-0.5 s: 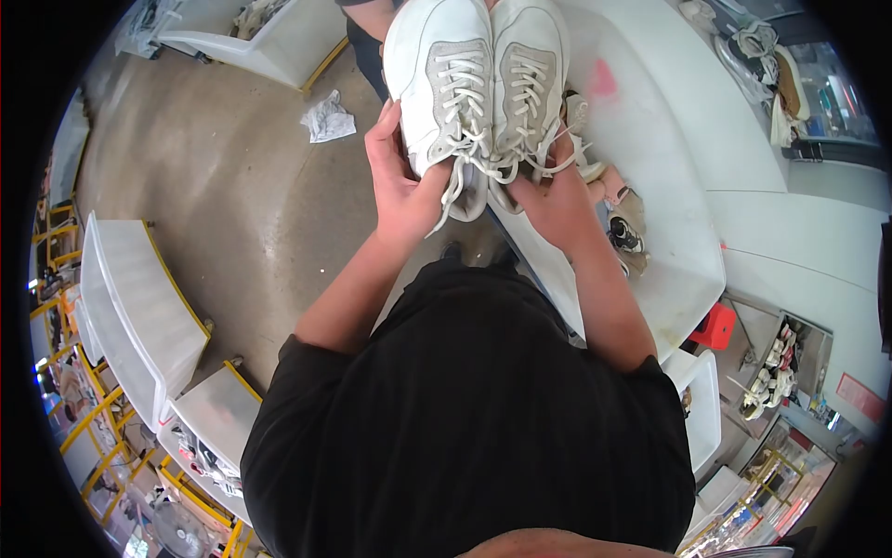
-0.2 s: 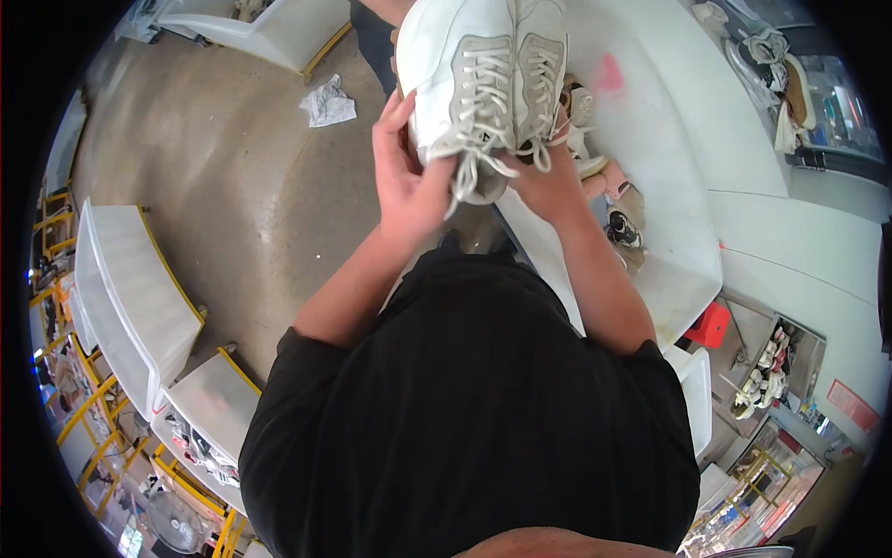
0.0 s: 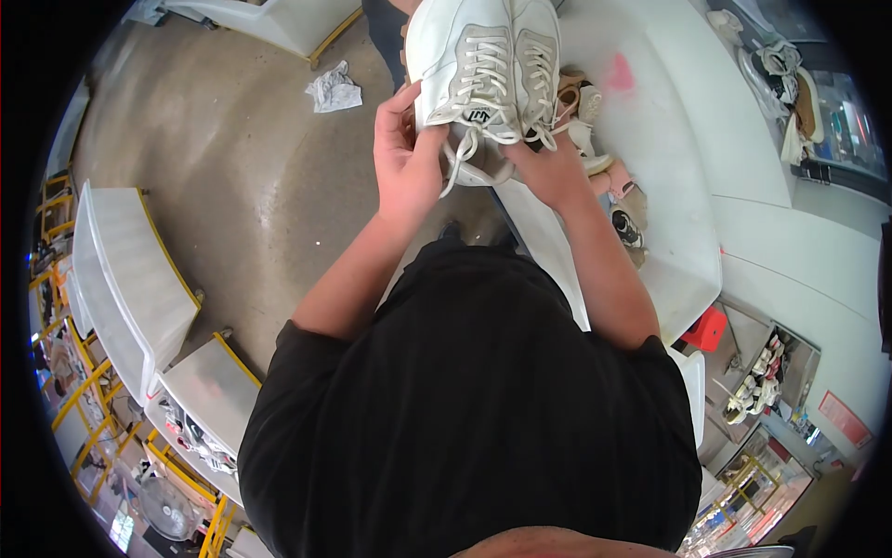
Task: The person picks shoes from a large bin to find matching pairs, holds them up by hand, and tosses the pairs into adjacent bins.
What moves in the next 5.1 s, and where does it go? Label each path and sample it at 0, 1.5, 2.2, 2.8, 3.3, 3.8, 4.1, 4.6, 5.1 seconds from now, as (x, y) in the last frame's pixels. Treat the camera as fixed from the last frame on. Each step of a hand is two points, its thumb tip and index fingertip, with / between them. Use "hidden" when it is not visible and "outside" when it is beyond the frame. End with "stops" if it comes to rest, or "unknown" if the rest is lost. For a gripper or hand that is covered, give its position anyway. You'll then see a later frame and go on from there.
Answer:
white sneaker with mint sole: hidden hidden (611, 305) (586, 308) (614, 272) (631, 254) (623, 260) (605, 252) (623, 247)
white sneaker with mint sole: hidden (504, 136) (504, 136) (504, 136) (504, 136) (504, 136) (504, 136) (504, 138) (574, 178)
left hand: (437, 124)/(422, 86) (423, 193)/(424, 191) (572, 217)/(567, 214) (569, 216)/(564, 218) (580, 220)/(578, 215) (627, 260)/(617, 237) (625, 274)/(626, 253) (516, 158)/(502, 149) (571, 187)/(571, 177)
right hand: (503, 140)/(526, 97) (562, 260)/(561, 259) (615, 303)/(612, 305) (588, 304)/(591, 312) (617, 297)/(623, 295) (634, 276)/(634, 275) (621, 270)/(616, 263) (609, 261)/(603, 258) (620, 260)/(623, 256)

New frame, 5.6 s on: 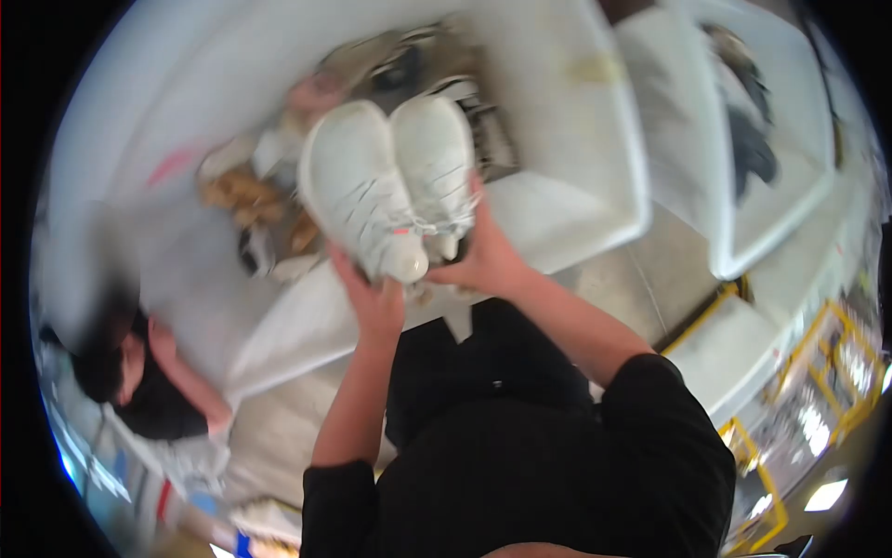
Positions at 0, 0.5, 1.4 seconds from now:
white sneaker with mint sole: (435, 167) (723, 202) hidden
white sneaker with mint sole: (361, 188) (706, 201) hidden
left hand: (399, 259)/(336, 229) (503, 290)/(491, 231) (296, 332)/(298, 331)
right hand: (428, 271)/(475, 173) (715, 233)/(698, 206) (472, 189)/(479, 177)

